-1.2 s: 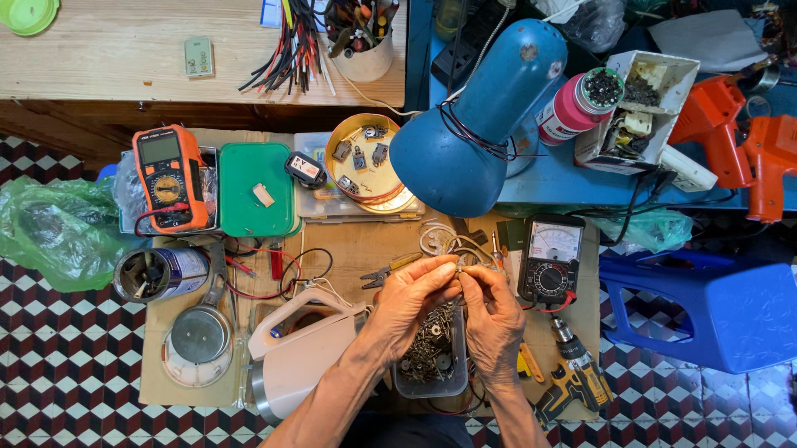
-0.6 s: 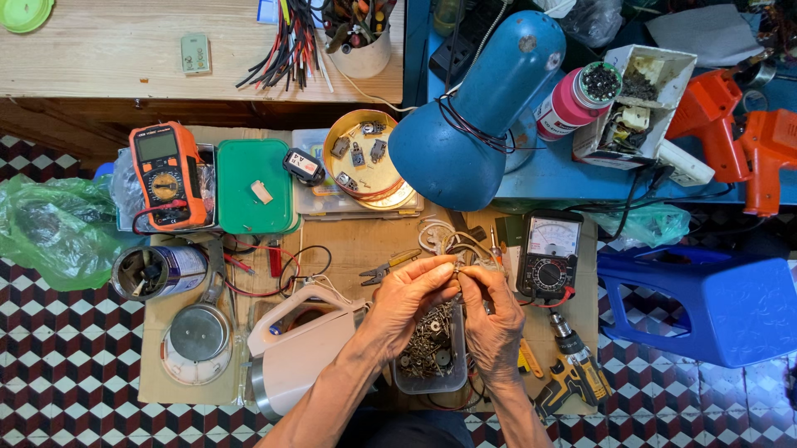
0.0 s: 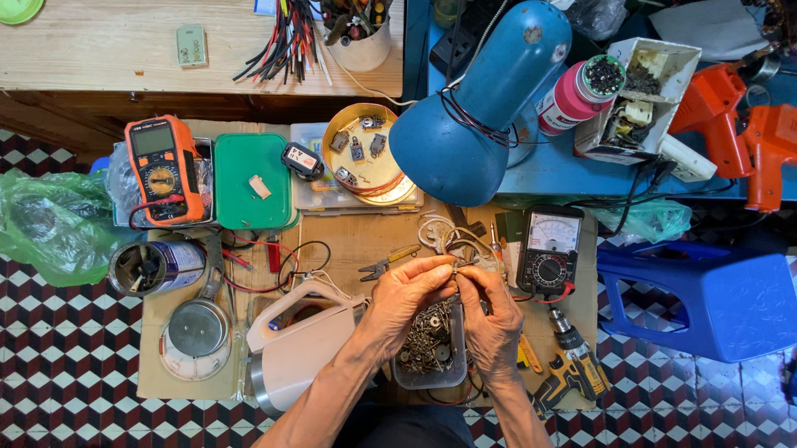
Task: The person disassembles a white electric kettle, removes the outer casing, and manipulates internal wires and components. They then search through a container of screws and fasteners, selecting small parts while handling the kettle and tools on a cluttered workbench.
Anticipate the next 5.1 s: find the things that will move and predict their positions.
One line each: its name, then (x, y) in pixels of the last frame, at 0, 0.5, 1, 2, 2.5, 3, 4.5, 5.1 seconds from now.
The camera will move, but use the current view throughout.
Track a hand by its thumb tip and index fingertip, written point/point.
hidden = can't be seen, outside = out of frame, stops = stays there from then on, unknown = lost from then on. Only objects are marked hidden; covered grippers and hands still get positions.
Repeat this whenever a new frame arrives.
small metal screw: (456, 269) (451, 279) (447, 291) (438, 312) (436, 320) (432, 322) (432, 315) (435, 328)
small metal nut: (455, 264) (451, 274) (447, 285) (419, 291) (407, 297) (423, 309) (430, 311) (395, 291)
left hand: (441, 270)/(452, 261) (439, 281)/(447, 272) (434, 292)/(443, 282) (405, 295)/(418, 284) (390, 298)/(411, 297) (412, 315)/(423, 300) (417, 314)/(422, 308) (385, 293)/(395, 299)
right hand: (460, 280)/(464, 271) (457, 293)/(460, 281) (452, 304)/(455, 291) (443, 320)/(441, 310) (446, 329)/(439, 320) (445, 328)/(435, 323) (436, 324)/(434, 313) (441, 333)/(436, 327)

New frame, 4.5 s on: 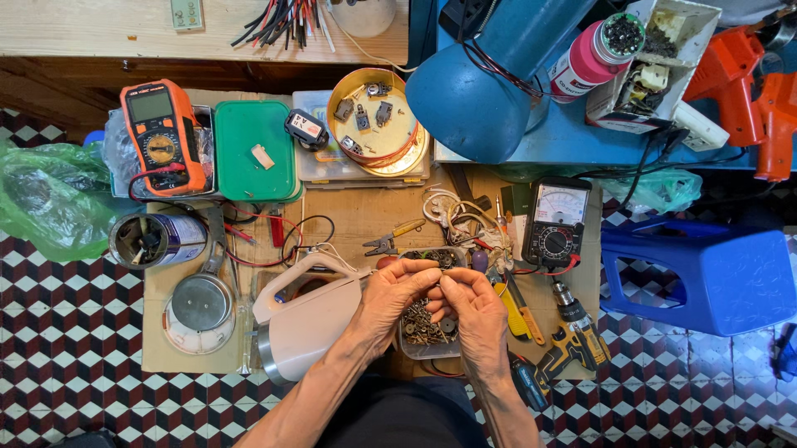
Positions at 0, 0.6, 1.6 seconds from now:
small metal nut: (441, 270) (406, 250) (395, 252)
left hand: (428, 273)/(433, 268) (396, 252)/(406, 258) (383, 255)/(393, 257)
right hand: (448, 282)/(444, 273) (452, 292)/(446, 287) (472, 289)/(453, 291)

